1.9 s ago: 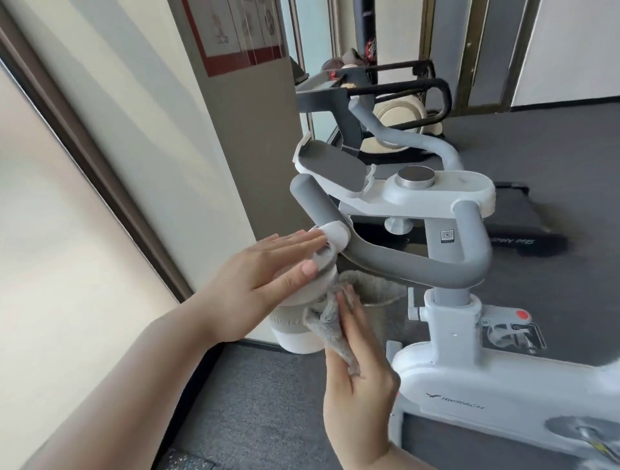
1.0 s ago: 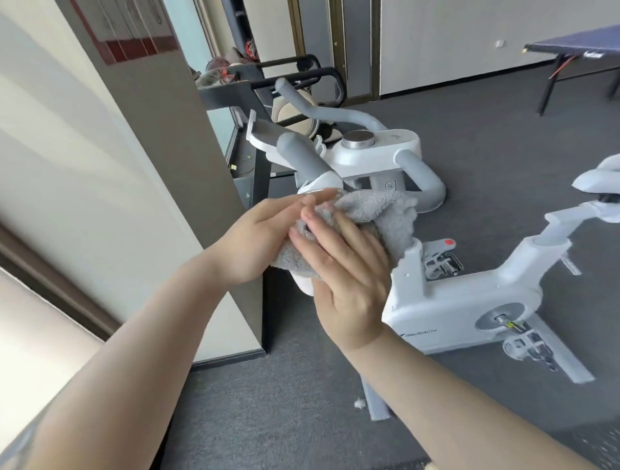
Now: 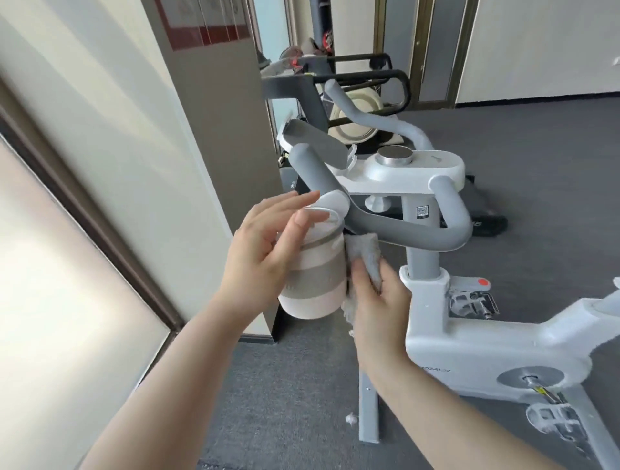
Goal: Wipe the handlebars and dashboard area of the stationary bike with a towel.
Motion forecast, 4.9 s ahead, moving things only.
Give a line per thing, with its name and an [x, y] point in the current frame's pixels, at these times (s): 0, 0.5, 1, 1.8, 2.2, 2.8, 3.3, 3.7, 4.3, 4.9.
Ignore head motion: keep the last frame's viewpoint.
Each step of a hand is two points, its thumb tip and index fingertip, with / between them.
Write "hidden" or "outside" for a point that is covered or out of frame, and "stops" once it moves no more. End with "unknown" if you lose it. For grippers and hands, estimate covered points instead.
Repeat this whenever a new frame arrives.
gray towel: [360, 260] [341, 284] [357, 254] [341, 276] [311, 271] [329, 305] [295, 297] [312, 272] [281, 302] [356, 266]
left hand: [300, 206]/[329, 211] [281, 211]/[302, 198] [266, 222]/[271, 197] [245, 204]/[284, 187] [280, 215]/[313, 208] [316, 218]/[353, 214] [315, 228]/[357, 233] [299, 218]/[342, 235] [294, 231]/[340, 233] [303, 220]/[339, 226]
right hand: [353, 259]/[345, 272] [318, 253]/[302, 252] [348, 271]/[353, 237] [306, 306]/[290, 276] [290, 283]/[274, 264] [303, 317]/[287, 291] [266, 289]/[267, 257] [298, 276]/[294, 284] [269, 298]/[282, 260] [343, 270]/[345, 246]

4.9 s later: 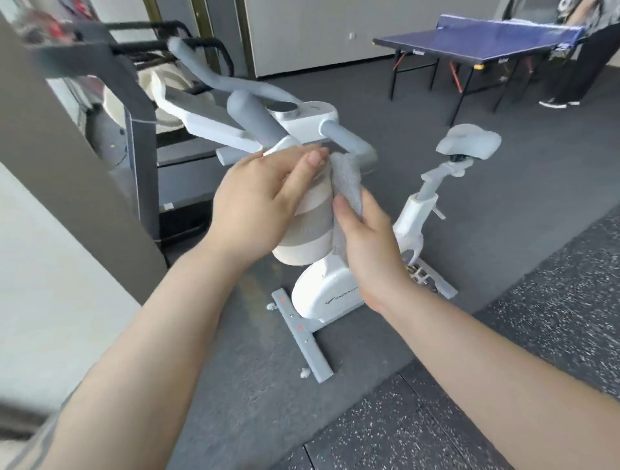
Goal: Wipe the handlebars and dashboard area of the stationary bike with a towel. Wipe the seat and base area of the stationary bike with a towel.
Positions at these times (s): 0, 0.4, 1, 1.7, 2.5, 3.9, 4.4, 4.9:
gray towel: [346, 189] [345, 205] [331, 176] [378, 120] [349, 159] [396, 143] [513, 241] [582, 169]
left hand: [314, 147]/[333, 151] [326, 150]/[326, 140] [316, 142]/[318, 137] [325, 145]/[282, 133] [345, 145]/[307, 135] [379, 173]/[354, 144] [472, 242]/[451, 239] [558, 180]/[541, 183]
right hand: [337, 197]/[325, 177] [336, 193]/[321, 188] [331, 189]/[312, 169] [393, 103]/[378, 84] [358, 157]/[339, 151] [412, 153]/[399, 142] [495, 219]/[479, 229] [584, 161]/[575, 168]

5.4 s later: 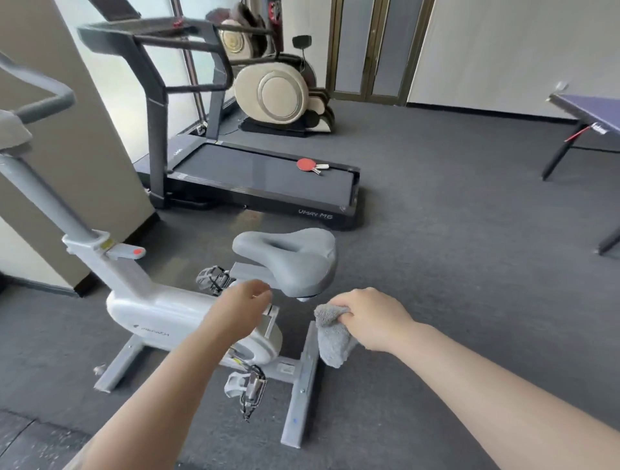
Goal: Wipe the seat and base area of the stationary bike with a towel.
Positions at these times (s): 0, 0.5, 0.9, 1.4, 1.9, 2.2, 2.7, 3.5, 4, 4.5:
gray towel: [333, 334] [409, 215] [355, 160] [269, 142] [172, 111] [97, 56] [70, 93] [70, 97] [45, 102] outside
left hand: [268, 292]/[272, 289] [349, 201]/[348, 203] [311, 196]/[307, 199] [244, 162]/[241, 165] [173, 137]/[169, 141] [112, 118]/[107, 119] [50, 111]/[41, 102] [14, 111]/outside [18, 110]/outside [22, 121]/outside
right hand: [346, 311]/[328, 316] [417, 195]/[407, 202] [356, 151]/[350, 157] [266, 131]/[258, 137] [168, 103]/[161, 106] [91, 47]/[79, 41] [68, 88]/[53, 81] [66, 91]/[45, 88] [49, 106]/[21, 98] outside

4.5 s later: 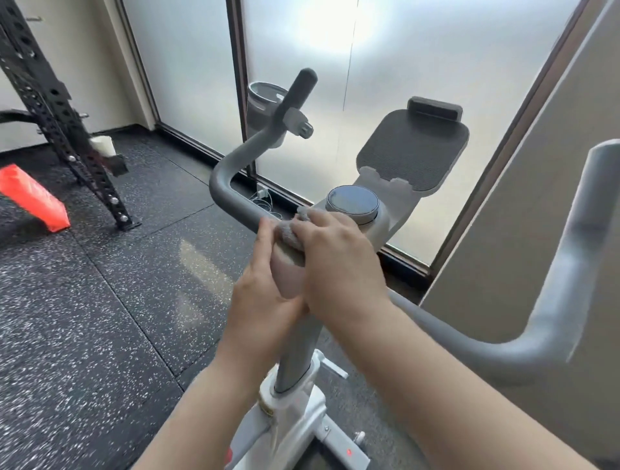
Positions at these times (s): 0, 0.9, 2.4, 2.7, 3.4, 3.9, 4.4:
gray towel: [293, 231] [318, 201] [417, 295] [416, 297] [566, 314] [472, 301] [395, 283]
left hand: [326, 291]/[273, 211] [354, 253]/[317, 189] [334, 292]/[317, 221] [350, 291]/[364, 241] [389, 298]/[417, 273] [348, 263]/[360, 229] [344, 264]/[358, 230]
right hand: [295, 243]/[286, 233] [329, 212]/[310, 204] [360, 287]/[357, 266] [376, 307]/[373, 279] [563, 351]/[529, 308] [401, 324]/[387, 283] [400, 339]/[368, 299]

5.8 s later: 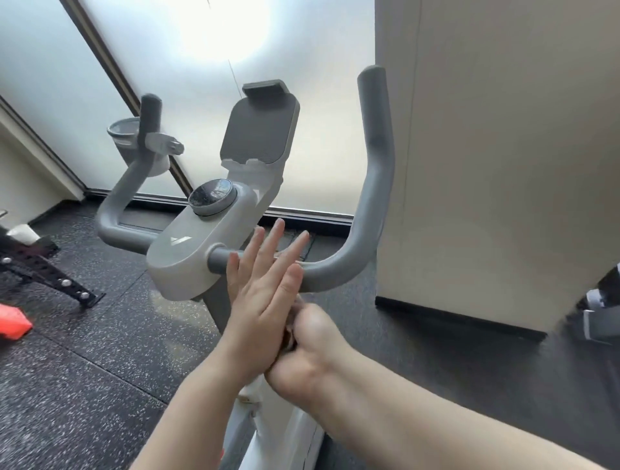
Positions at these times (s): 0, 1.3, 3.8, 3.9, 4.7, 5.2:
gray towel: [290, 329] [402, 186] [408, 75] [396, 100] [364, 110] [386, 146]
left hand: [290, 264]/[309, 230] [351, 234]/[361, 231] [380, 192]/[376, 136] [384, 194]/[375, 135] [383, 197]/[377, 157] [382, 193]/[381, 155]
right hand: [268, 284]/[249, 262] [368, 228]/[345, 200] [367, 130]/[352, 65] [363, 159]/[348, 107] [386, 75]/[367, 50] [389, 112]/[378, 76]

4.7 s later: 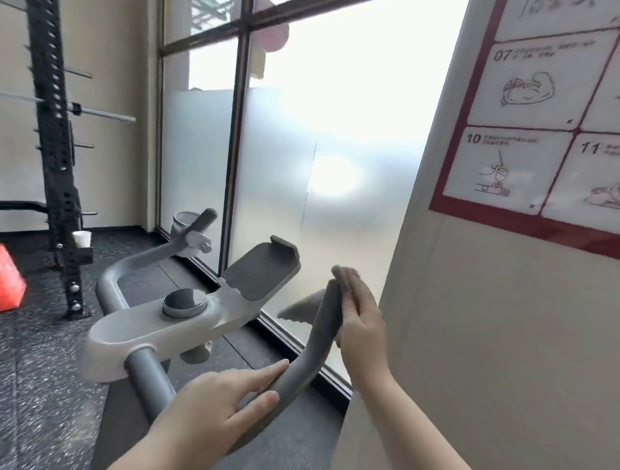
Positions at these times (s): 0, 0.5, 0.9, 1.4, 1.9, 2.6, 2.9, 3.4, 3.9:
gray towel: [312, 308] [323, 344] [318, 366] [347, 301] [351, 348] [336, 322] [342, 305] [324, 364] [340, 310]
left hand: [275, 393]/[289, 354] [282, 387]/[299, 353] [306, 373]/[318, 328] [303, 375]/[314, 332] stops
right hand: [343, 292]/[329, 271] [341, 318]/[341, 288] [335, 336]/[328, 311] [348, 305]/[354, 279] [310, 353]/[321, 312] [321, 333]/[336, 308] [337, 311]/[338, 296] [314, 365]/[314, 346] [340, 316]/[334, 303]

